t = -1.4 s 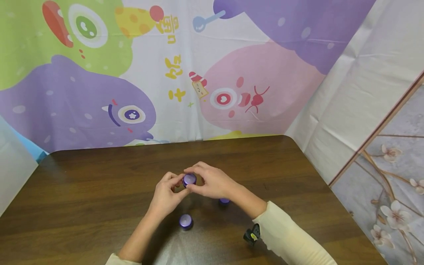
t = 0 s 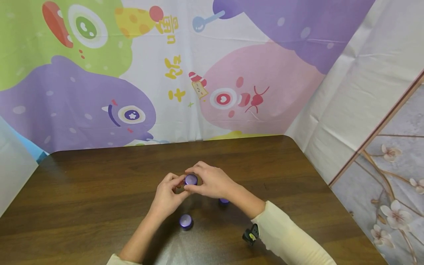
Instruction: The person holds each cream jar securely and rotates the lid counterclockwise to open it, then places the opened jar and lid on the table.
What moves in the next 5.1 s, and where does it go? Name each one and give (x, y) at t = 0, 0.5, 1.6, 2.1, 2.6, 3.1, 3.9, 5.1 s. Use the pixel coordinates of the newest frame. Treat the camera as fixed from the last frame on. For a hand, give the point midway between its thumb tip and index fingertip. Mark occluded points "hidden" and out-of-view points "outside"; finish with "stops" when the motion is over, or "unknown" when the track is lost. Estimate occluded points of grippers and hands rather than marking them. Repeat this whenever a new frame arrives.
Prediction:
small purple cream jar base: (190, 183) (191, 184) (185, 184) (178, 185) (175, 186) stops
left hand: (190, 182) (190, 182) (186, 183) (180, 185) (176, 186) stops
right hand: (185, 178) (187, 181) (194, 178) stops

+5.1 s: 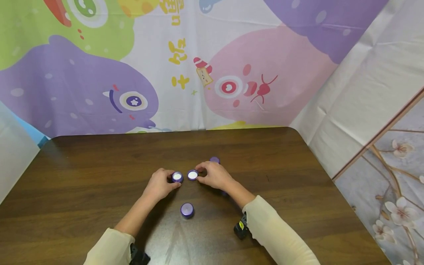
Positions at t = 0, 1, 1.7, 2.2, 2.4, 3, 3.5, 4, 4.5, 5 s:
small purple cream jar with lid: (187, 211) (187, 211) (187, 211) (187, 211) (187, 211) (188, 210) (188, 201) (187, 196) (187, 189) (188, 187)
left hand: (178, 177) (174, 186) (181, 202) (185, 207) (186, 208) (188, 209) (189, 201) (188, 196) (186, 190) (187, 187)
right hand: (195, 172) (196, 182) (193, 196) (189, 204) (187, 205) (187, 206) (188, 198) (186, 193) (186, 187) (186, 185)

